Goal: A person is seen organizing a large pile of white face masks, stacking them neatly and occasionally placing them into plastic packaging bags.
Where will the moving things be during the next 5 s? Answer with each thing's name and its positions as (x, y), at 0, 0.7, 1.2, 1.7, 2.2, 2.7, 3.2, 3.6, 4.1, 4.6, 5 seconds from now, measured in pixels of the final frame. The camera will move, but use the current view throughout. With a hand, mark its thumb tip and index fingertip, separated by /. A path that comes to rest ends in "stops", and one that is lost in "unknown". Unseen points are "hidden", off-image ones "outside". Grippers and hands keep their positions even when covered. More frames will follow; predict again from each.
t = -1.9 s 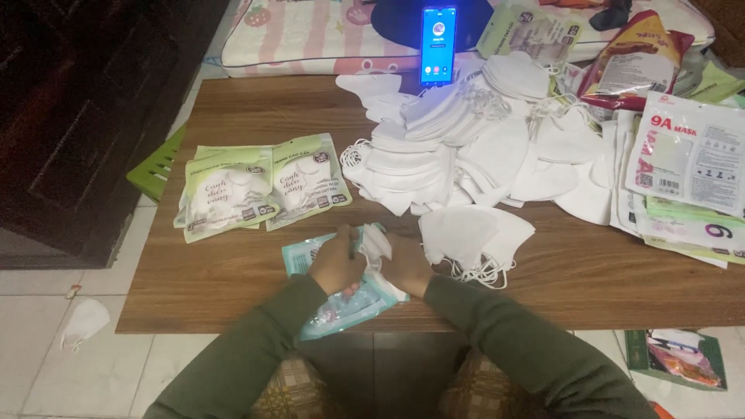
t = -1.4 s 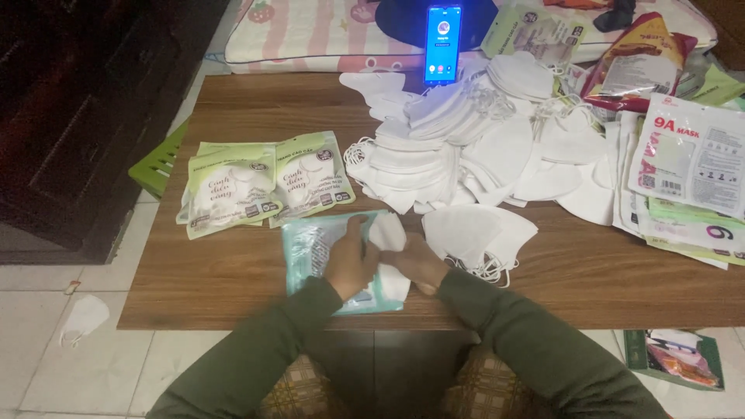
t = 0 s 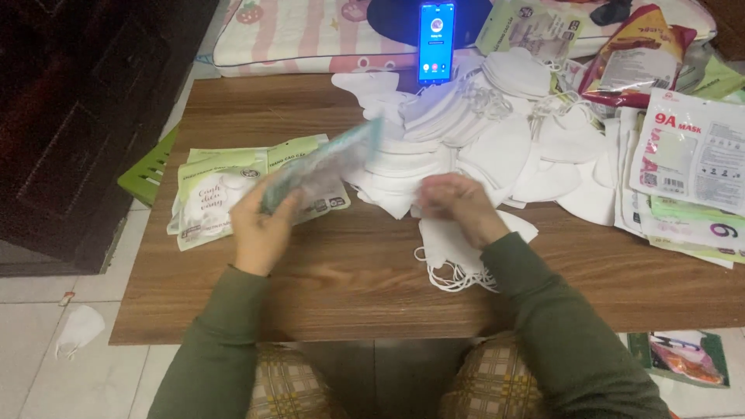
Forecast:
teal plastic mask bag: (322, 166) (269, 178) stops
stack of white face masks: hidden hidden hidden hidden hidden (424, 246) (394, 241) (389, 241) (409, 250) (403, 247) (392, 240)
left hand: (299, 191)/(291, 169) (357, 226)/(375, 207) (393, 248)/(399, 234) (396, 233)/(395, 228) (398, 240)/(401, 228) (401, 225)/(404, 215) (379, 218)/(386, 217) (378, 219)/(385, 216) (385, 219)/(392, 214) (387, 223)/(395, 218) (379, 219)/(387, 215)
right hand: (426, 190)/(424, 179) (471, 232)/(474, 213) (474, 229)/(473, 217) (485, 223)/(478, 209) (474, 234)/(473, 214) (439, 240)/(437, 229) (470, 232)/(467, 209) (470, 220)/(465, 213) (435, 234)/(431, 224) (420, 239)/(422, 228) (458, 234)/(457, 202)

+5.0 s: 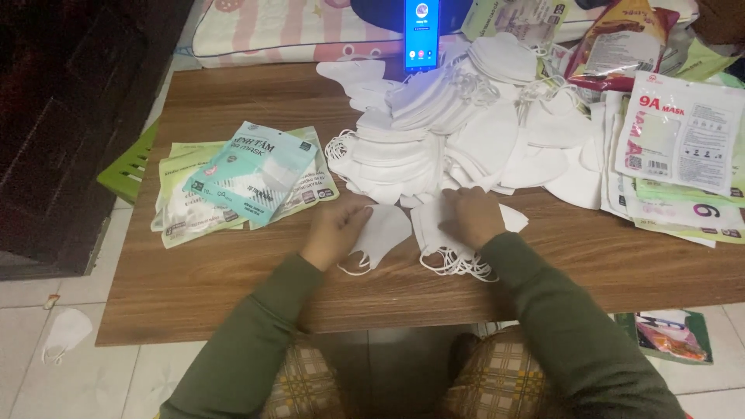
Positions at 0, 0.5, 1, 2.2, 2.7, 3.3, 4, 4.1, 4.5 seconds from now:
right hand: (447, 224)/(445, 192) (451, 204)/(445, 193) (403, 220)/(402, 213) (439, 217)/(439, 198) (449, 198)/(445, 191) (402, 217)/(402, 211) (478, 230)/(477, 212) (476, 230)/(478, 213) (476, 220)/(469, 205)

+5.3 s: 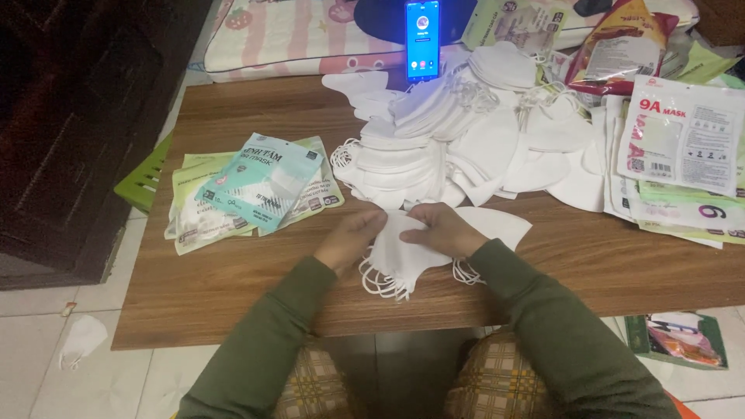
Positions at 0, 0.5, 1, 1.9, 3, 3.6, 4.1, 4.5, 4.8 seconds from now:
left hand: (383, 220)/(391, 218) (378, 220)/(380, 207) (382, 227)/(387, 214) (379, 226)/(383, 213) (379, 222)/(385, 214) (386, 227)/(386, 213) (380, 231)/(395, 219) (380, 232)/(388, 206) (377, 235)/(385, 208)
right hand: (404, 238)/(403, 230) (480, 229)/(474, 211) (479, 233)/(478, 206) (480, 231)/(483, 208) (415, 226)/(408, 228) (396, 241)/(406, 206) (444, 215)/(445, 211) (475, 237)/(479, 208) (477, 238)/(479, 208)

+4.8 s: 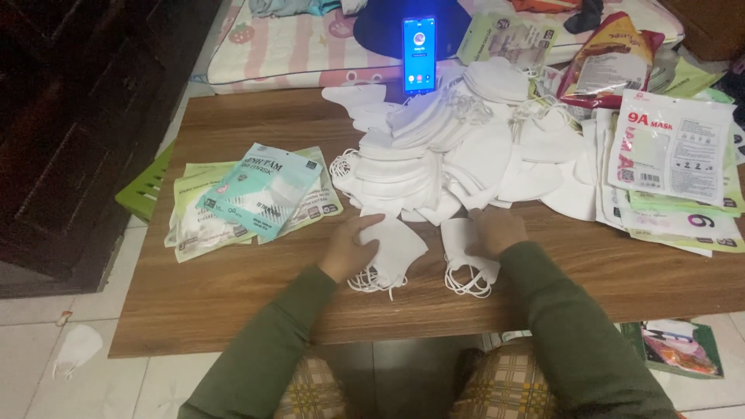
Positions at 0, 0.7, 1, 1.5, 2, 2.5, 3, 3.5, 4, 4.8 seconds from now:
stack of white face masks: (391, 248) (391, 249) (385, 244) (403, 257) (393, 250) (390, 253) (387, 252) (401, 258) (395, 254) (383, 246)
loose bundle of white face masks: (468, 247) (468, 247) (468, 247) (468, 247) (468, 247) (468, 247) (468, 247) (468, 247) (468, 247) (456, 223)
left hand: (376, 243)/(383, 216) (378, 245)/(383, 228) (373, 226)/(377, 222) (391, 229)/(393, 231) (380, 230)/(383, 231) (375, 229)/(378, 230) (375, 229)/(375, 230) (382, 227)/(384, 230) (379, 225)/(380, 226) (370, 222)/(373, 223)
right hand: (474, 246)/(476, 217) (475, 224)/(472, 212) (469, 210)/(469, 204) (412, 238)/(413, 228) (477, 244)/(482, 216) (480, 237)/(478, 222) (468, 239)/(467, 228) (417, 247)/(417, 241) (420, 238)/(422, 230) (475, 214)/(471, 208)

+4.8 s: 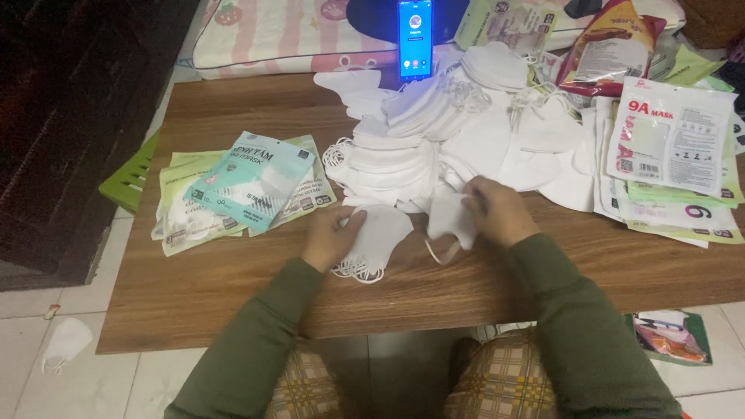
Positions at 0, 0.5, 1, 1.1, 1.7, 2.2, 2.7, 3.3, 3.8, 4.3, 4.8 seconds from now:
stack of white face masks: (377, 237) (399, 255) (390, 250) (372, 217) (346, 217) (349, 222) (349, 221) (378, 236) (385, 243) (380, 242) (394, 244)
small bunch of white face masks: (480, 145) (480, 145) (480, 145) (480, 145) (482, 136) (482, 133) (504, 134) (465, 239) (460, 242) (472, 246) (472, 246)
left hand: (363, 213)/(366, 214) (377, 221)/(381, 224) (377, 220)/(376, 217) (361, 208)/(360, 203) (322, 200)/(324, 198) (322, 202)/(326, 202) (328, 203)/(330, 202) (360, 212)/(361, 211) (369, 218)/(373, 217) (367, 220)/(370, 220) (373, 220)/(376, 220)
right hand: (471, 204)/(467, 199) (418, 228)/(414, 228) (410, 223)/(407, 222) (436, 208)/(431, 205) (486, 157)/(511, 161) (485, 153)/(508, 160) (527, 145)/(532, 144) (483, 232)/(485, 213) (475, 232)/(475, 213) (491, 197)/(492, 191) (427, 227)/(430, 220)

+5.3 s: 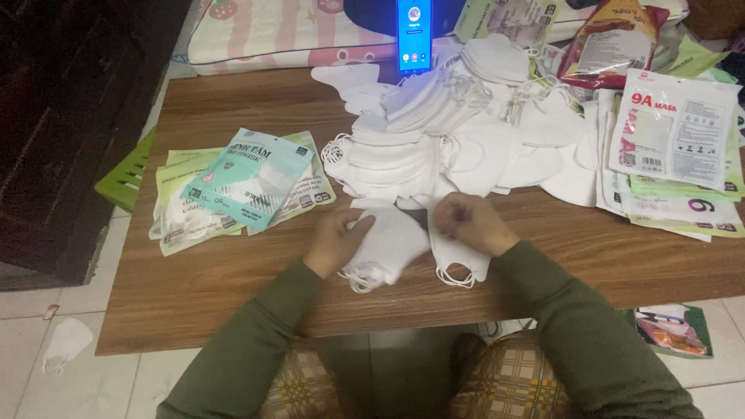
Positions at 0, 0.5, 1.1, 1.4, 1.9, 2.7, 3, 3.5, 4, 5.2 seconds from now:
stack of white face masks: (385, 243) (378, 238) (375, 238) (373, 236) (391, 244) (377, 249) (380, 240) (381, 240) (394, 216) (380, 227)
left hand: (373, 217)/(372, 215) (361, 213)/(367, 213) (361, 216)/(366, 215) (360, 211)/(363, 211) (372, 218)/(372, 217) (364, 220)/(358, 202) (361, 196)/(370, 213) (377, 202)/(367, 198) (341, 191)/(321, 175) (366, 227)/(364, 201)
right hand: (437, 225)/(434, 216) (470, 233)/(471, 209) (477, 213)/(475, 205) (470, 194)/(468, 187) (411, 226)/(413, 221) (396, 247)/(389, 219) (391, 262)/(404, 232) (390, 252)/(393, 233) (406, 222)/(405, 208) (402, 232)/(395, 204)

